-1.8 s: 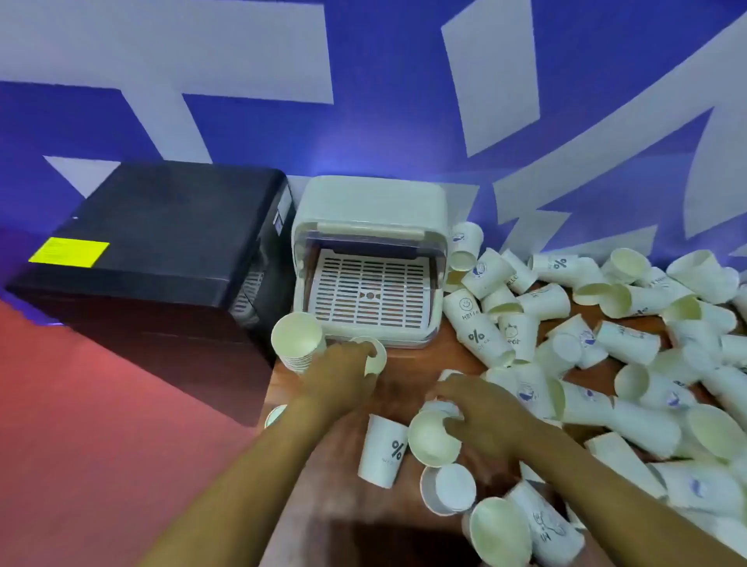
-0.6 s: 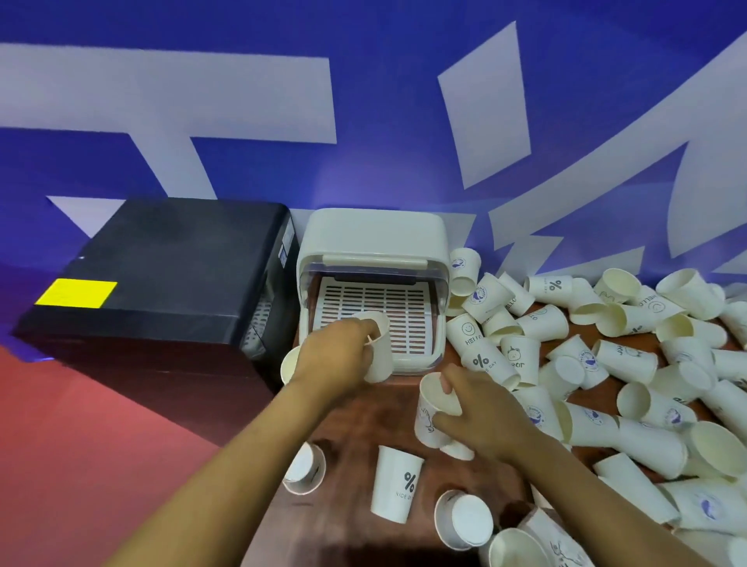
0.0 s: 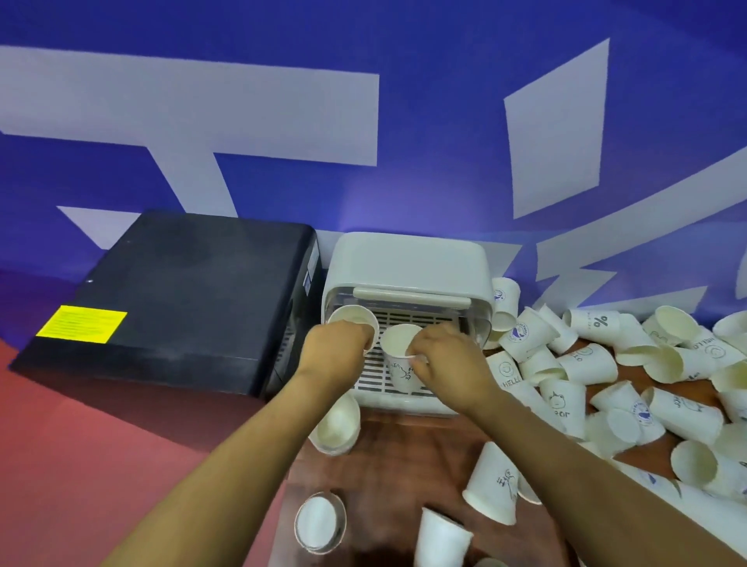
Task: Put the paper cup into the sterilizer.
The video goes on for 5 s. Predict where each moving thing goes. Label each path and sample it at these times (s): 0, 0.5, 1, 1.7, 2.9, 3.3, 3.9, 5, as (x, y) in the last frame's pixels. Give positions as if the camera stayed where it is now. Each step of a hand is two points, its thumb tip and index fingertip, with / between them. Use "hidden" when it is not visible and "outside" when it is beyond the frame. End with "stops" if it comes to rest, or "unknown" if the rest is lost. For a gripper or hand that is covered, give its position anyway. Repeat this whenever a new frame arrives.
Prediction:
white paper cup: (354, 327) (360, 341) (366, 361) (361, 374) (361, 374) (361, 374) (361, 374) hidden
white paper cup with black drawing: (402, 355) (401, 355) (398, 368) (400, 371) (400, 371) (400, 371) (400, 371) hidden
paper cup with percent sign: (441, 540) (441, 540) (441, 540) (441, 540) (442, 461) (410, 409) (347, 334) (351, 359)
paper cup with animal drawing: (493, 483) (493, 483) (493, 483) (495, 487) (484, 458) (459, 409) (421, 350) (399, 368)
left hand: (348, 341)/(361, 343) (347, 344)/(362, 342) (360, 363)/(361, 354) (457, 499)/(454, 487) (428, 451)/(440, 435) (401, 404)/(406, 391) (349, 347)/(357, 343) (390, 384)/(392, 372)
right hand: (412, 354)/(408, 351) (404, 363)/(401, 357) (395, 387)/(396, 364) (540, 540)/(506, 503) (512, 479)/(515, 472) (485, 426)/(492, 423) (435, 393)/(438, 388) (487, 413)/(476, 401)

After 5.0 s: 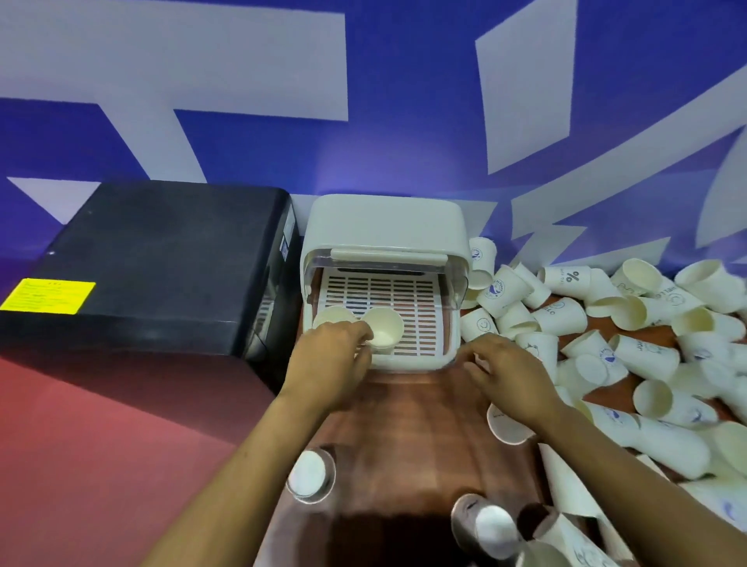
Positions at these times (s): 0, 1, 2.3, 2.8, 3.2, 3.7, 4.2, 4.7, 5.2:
white paper cup with black print: (486, 526) (496, 529) (413, 436) (343, 319) (342, 304) (345, 306) (344, 322) (336, 325) (336, 325)
white paper cup with black print: (539, 556) outside (498, 445) (432, 355) (403, 319) (384, 317) (380, 330) stops
left hand: (371, 339)/(372, 329) (517, 558)/(514, 490) (433, 472)/(401, 418) (355, 345)/(329, 296) (352, 320)/(332, 274) (346, 320)/(336, 281) (357, 341)/(331, 296) (320, 321)/(329, 287) (371, 372)/(384, 352)
right hand: (465, 363)/(455, 353) outside/(536, 520) (496, 478)/(497, 397) (422, 380)/(436, 314) (389, 337)/(411, 279) (374, 332)/(389, 282) (373, 342)/(389, 300) (394, 356)/(400, 320) (454, 414)/(452, 398)

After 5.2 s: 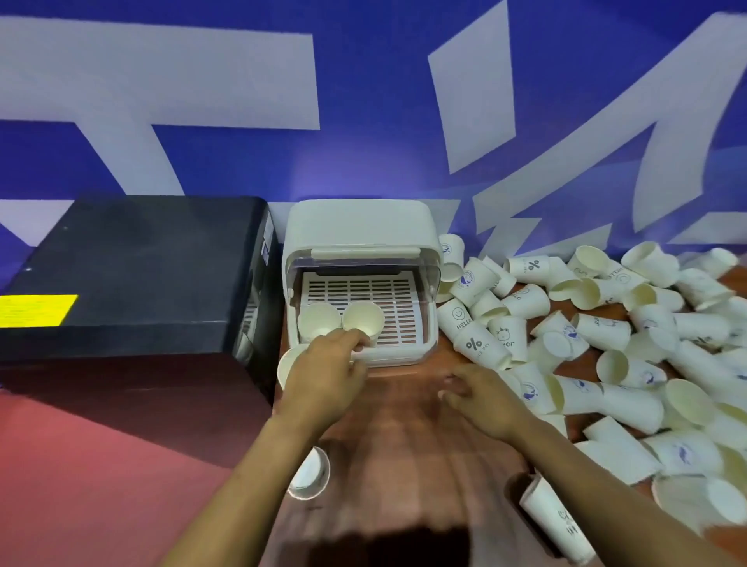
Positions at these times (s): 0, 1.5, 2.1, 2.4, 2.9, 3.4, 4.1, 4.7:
paper cup with animal drawing: hidden (513, 394) (471, 373) (466, 383) (407, 357) (324, 296) (324, 297) (329, 316)
paper cup with blue logo: (530, 388) (533, 392) (537, 367) (518, 359) (458, 347) (394, 330) (371, 304) (363, 316)
left hand: (359, 358)/(369, 339) (521, 399)/(502, 366) (482, 402)/(451, 356) (482, 412)/(457, 368) (428, 379)/(390, 335) (339, 319)/(312, 266) (332, 317)/(316, 274) (341, 331)/(317, 285)
right hand: (438, 392)/(435, 379) (534, 377)/(513, 352) (555, 354)/(544, 351) (539, 351)/(528, 349) (476, 341)/(465, 338) (417, 323)/(407, 322) (388, 321)/(388, 324) (373, 340)/(358, 316)

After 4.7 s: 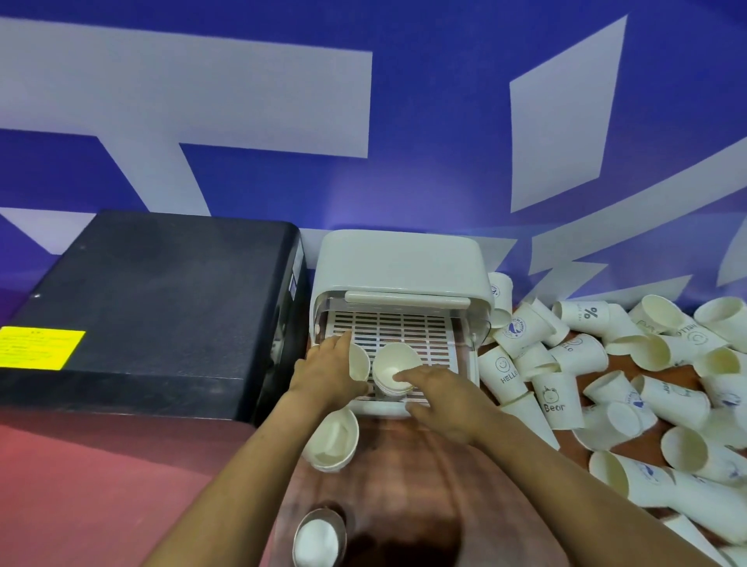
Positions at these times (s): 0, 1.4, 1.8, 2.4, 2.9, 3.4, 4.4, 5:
paper cup with blue logo: (319, 540) (349, 547) outside outside (489, 531) (413, 452) (354, 347) (357, 359)
paper cup with HI drawing: outside outside outside outside (579, 554) (492, 447) (406, 357) (395, 365)
left hand: (370, 383)/(347, 325) (365, 548)/(338, 513) outside/(441, 560) outside/(507, 550) outside/(480, 490) (430, 499)/(407, 418) (356, 368)/(345, 313) (362, 384)/(346, 329)
right hand: (407, 400)/(391, 368) outside/(547, 551) outside outside outside/(566, 513) (494, 488)/(493, 418) (394, 384)/(405, 324) (381, 381)/(400, 325)

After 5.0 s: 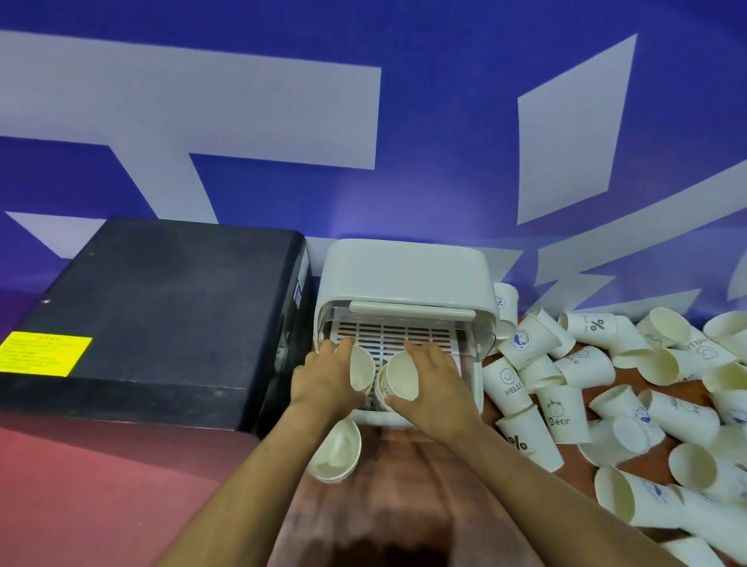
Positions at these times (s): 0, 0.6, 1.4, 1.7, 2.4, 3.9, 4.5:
paper cup with blue logo: (361, 368) (337, 371) (337, 371) (337, 371) (337, 371) hidden hidden
paper cup with percent sign: (530, 438) (530, 438) (530, 438) (537, 442) (531, 450) (395, 393) (350, 351)
paper cup with blue logo: (637, 499) (637, 499) (616, 496) (613, 495) (602, 485) (478, 421) (414, 365)
left hand: (366, 395)/(350, 339) (396, 401)/(394, 353) (541, 479)/(530, 437) (550, 462)/(530, 418) (546, 449)/(527, 418) (384, 391)/(392, 375) (349, 367)/(359, 358)
right hand: (384, 392)/(404, 336) (425, 437)/(436, 384) (639, 510)/(614, 478) (665, 514)/(620, 479) (650, 500)/(624, 474) (527, 435)/(518, 433) (433, 389)/(431, 385)

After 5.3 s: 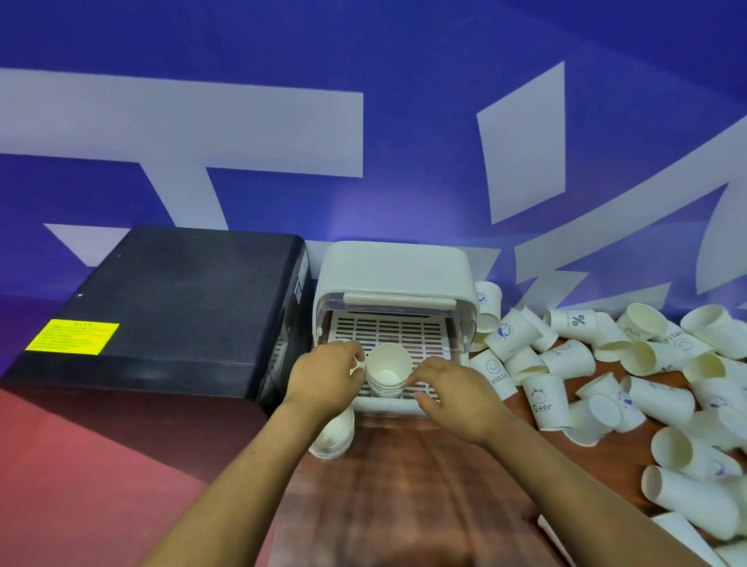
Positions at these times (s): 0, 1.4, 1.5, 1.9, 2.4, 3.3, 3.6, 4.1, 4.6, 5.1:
paper cup with bear drawing: (546, 401) (557, 400) (554, 401) (553, 410) (558, 406) (434, 386) (356, 355) (342, 335) (347, 361) (343, 365)
paper cup with blue logo: (592, 420) (597, 417) (594, 415) (589, 418) (619, 397) (519, 413) (465, 397) (390, 357) (387, 365) (394, 366)
left hand: (360, 360)/(364, 351) (574, 387)/(550, 359) (570, 384)/(544, 359) (573, 388)/(538, 351) (585, 397)/(545, 350) (452, 412)/(426, 353) (369, 376)/(351, 331) (355, 351)/(337, 307) (356, 382)/(334, 329) (430, 417)/(432, 371)
right hand: (413, 388)/(404, 375) (603, 420)/(590, 370) (600, 418)/(588, 369) (600, 428)/(590, 387) (617, 417)/(620, 372) (513, 427)/(524, 385) (461, 404)/(462, 349) (383, 367)/(392, 312) (381, 396)/(395, 327) (480, 443)/(479, 430)

